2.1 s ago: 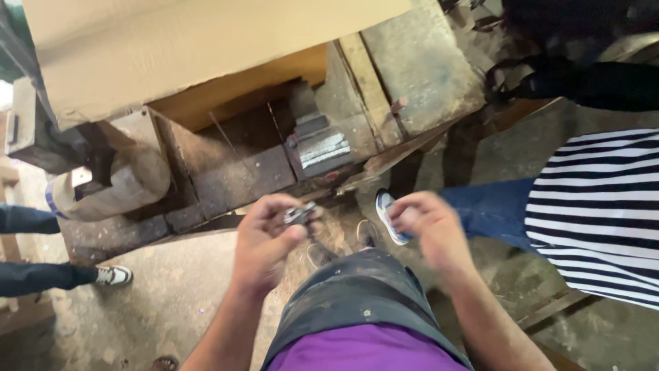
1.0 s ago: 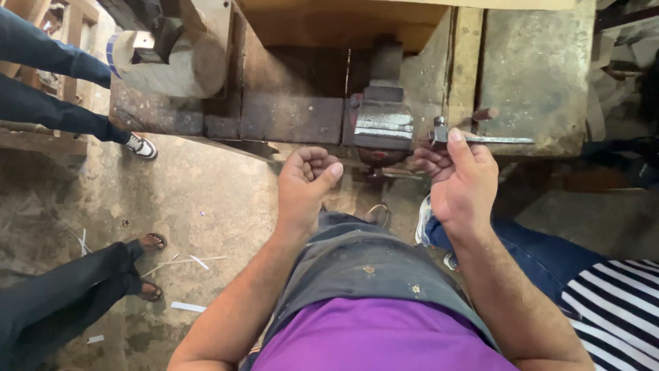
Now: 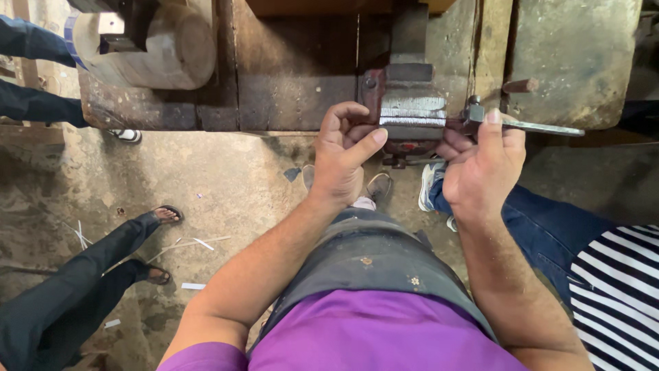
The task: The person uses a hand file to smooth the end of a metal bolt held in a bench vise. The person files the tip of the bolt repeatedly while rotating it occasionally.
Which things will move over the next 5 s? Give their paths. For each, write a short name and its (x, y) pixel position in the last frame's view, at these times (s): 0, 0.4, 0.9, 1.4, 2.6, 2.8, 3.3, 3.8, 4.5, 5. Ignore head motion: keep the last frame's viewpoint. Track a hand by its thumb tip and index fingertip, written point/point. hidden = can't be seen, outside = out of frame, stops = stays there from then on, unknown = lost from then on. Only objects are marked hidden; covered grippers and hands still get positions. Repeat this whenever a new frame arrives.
left hand: (381, 136)/(364, 112) (378, 130)/(366, 107) (383, 126)/(369, 112) (370, 130)/(369, 115) (369, 122)/(370, 119) stops
right hand: (494, 112)/(489, 105) (488, 114)/(484, 107) (486, 113)/(480, 108) (492, 114)/(482, 111) (490, 118)/(482, 112) (492, 116)/(479, 115) (492, 119)/(482, 116) (491, 119)/(477, 120) (492, 121)/(484, 117) (493, 123)/(485, 119)

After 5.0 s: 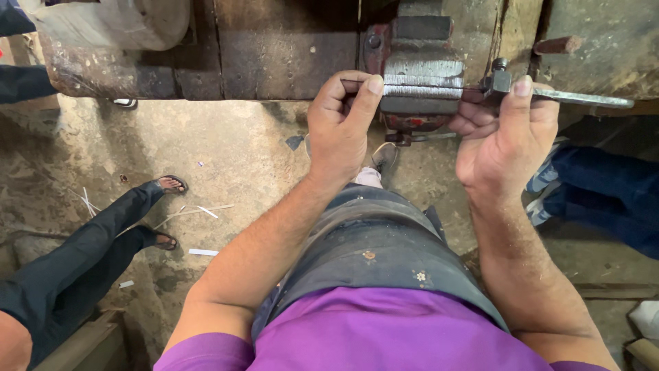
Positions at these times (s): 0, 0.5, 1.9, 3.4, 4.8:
metal rod tool with bolt clamp and thin blade: (554, 95) (559, 94) (557, 90) (571, 83) (552, 108)
dark metal vise handle: (418, 137) (418, 137) (422, 135) (404, 125) hidden
left hand: (375, 84)/(377, 83) (371, 92)/(376, 82) (461, 141)/(464, 143) (387, 126)/(377, 139) (379, 138)/(365, 143)
right hand: (528, 83)/(517, 79) (533, 82)/(517, 83) (532, 77)/(516, 77) (547, 71)/(532, 65) (545, 74)/(538, 73)

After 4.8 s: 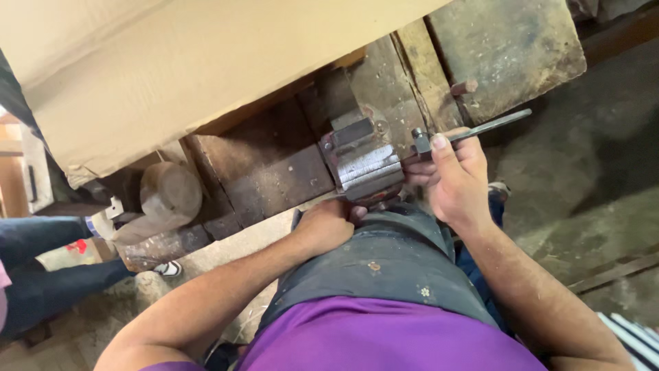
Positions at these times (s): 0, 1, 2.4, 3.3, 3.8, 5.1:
metal rod tool with bolt clamp and thin blade: (472, 132) (463, 117) (463, 117) (434, 127) (430, 123) (439, 128)
slim metal hand file: hidden hidden hidden (389, 157) (388, 164) (396, 176)
left hand: (360, 212)/(355, 215) (359, 217)/(337, 218) (335, 230)/(319, 223) (419, 101)/(421, 123) (395, 134)/(408, 134) (406, 121)/(399, 123)
right hand: (439, 134)/(436, 132) (537, 66)/(542, 64) (605, 150)/(597, 132) (410, 203)/(409, 175) (404, 205)/(402, 180) (404, 211)/(401, 188)

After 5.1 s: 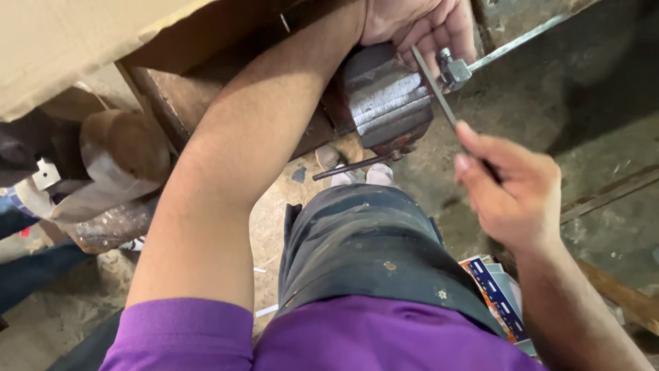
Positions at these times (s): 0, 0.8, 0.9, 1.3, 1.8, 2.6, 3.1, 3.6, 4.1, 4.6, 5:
slim metal hand file: (450, 113) (440, 101) (445, 107) (440, 107) (437, 101) (437, 108) (424, 93) (440, 73) (429, 93) (432, 107) (427, 98)
left hand: (455, 43)/(439, 50) (444, 47)/(431, 57) (443, 47)/(431, 58) (444, 45)/(432, 58) (444, 43)/(432, 59) (442, 38)/(432, 58) (446, 29)/(436, 51) (408, 6)/(406, 25) (418, 6)/(405, 7) (414, 32)/(394, 24) (408, 21)/(386, 22)
right hand: (459, 158)/(458, 128) (455, 153)/(455, 121) (459, 158)/(459, 125) (455, 154)/(456, 123) (447, 148)/(444, 117) (447, 153)/(445, 121) (436, 145)/(432, 115) (458, 131)/(457, 98) (448, 138)/(463, 136) (450, 153)/(465, 158) (445, 142)/(461, 147)

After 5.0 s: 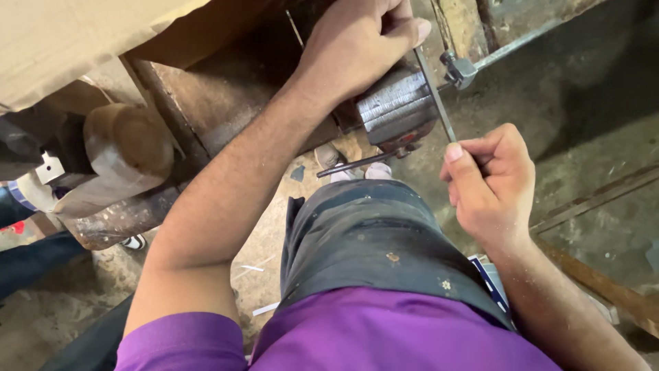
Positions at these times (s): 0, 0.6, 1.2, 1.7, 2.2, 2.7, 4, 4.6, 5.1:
slim metal hand file: (437, 101) (439, 118) (427, 83) (435, 113) (420, 76) (429, 121) (422, 101) (418, 98) (419, 106)
left hand: (421, 27)/(399, 28) (423, 49)/(399, 49) (407, 14)/(389, 19) (416, 45)/(391, 44) (401, 6)/(385, 17) (414, 55)/(389, 53) (407, 30)/(387, 40) (402, 35)/(384, 32) (401, 45)/(382, 47)
right hand: (453, 143)/(469, 149) (456, 162)/(470, 168) (443, 130)/(458, 134) (451, 156)/(466, 162) (437, 122)/(453, 126) (445, 164)/(459, 169) (439, 149)/(452, 154) (434, 155)/(447, 157) (436, 155)/(448, 158)

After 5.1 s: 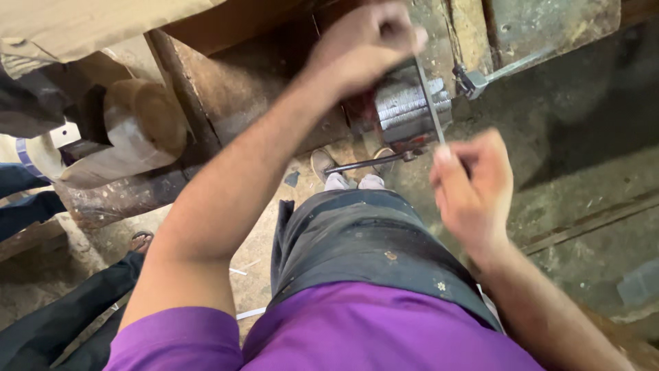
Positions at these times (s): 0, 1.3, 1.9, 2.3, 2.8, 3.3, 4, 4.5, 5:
slim metal hand file: (429, 103) (419, 74) (423, 111) (407, 62) (412, 80) (407, 71) (416, 108) (408, 84) (414, 99)
left hand: (417, 45)/(397, 46) (406, 6)/(398, 28) (409, 45)/(386, 48) outside (409, 10)/(389, 7) (400, 7)/(382, 2) (401, 45)/(383, 47) (397, 25)/(379, 30) (400, 39)/(378, 46)
right hand: (443, 150)/(454, 153) (434, 124)/(446, 128) (435, 152)/(447, 157) (422, 115)/(434, 120) (428, 135)/(440, 140) (421, 122)/(433, 127) (426, 153)/(438, 158) (421, 139)/(435, 143) (425, 146)/(437, 152)

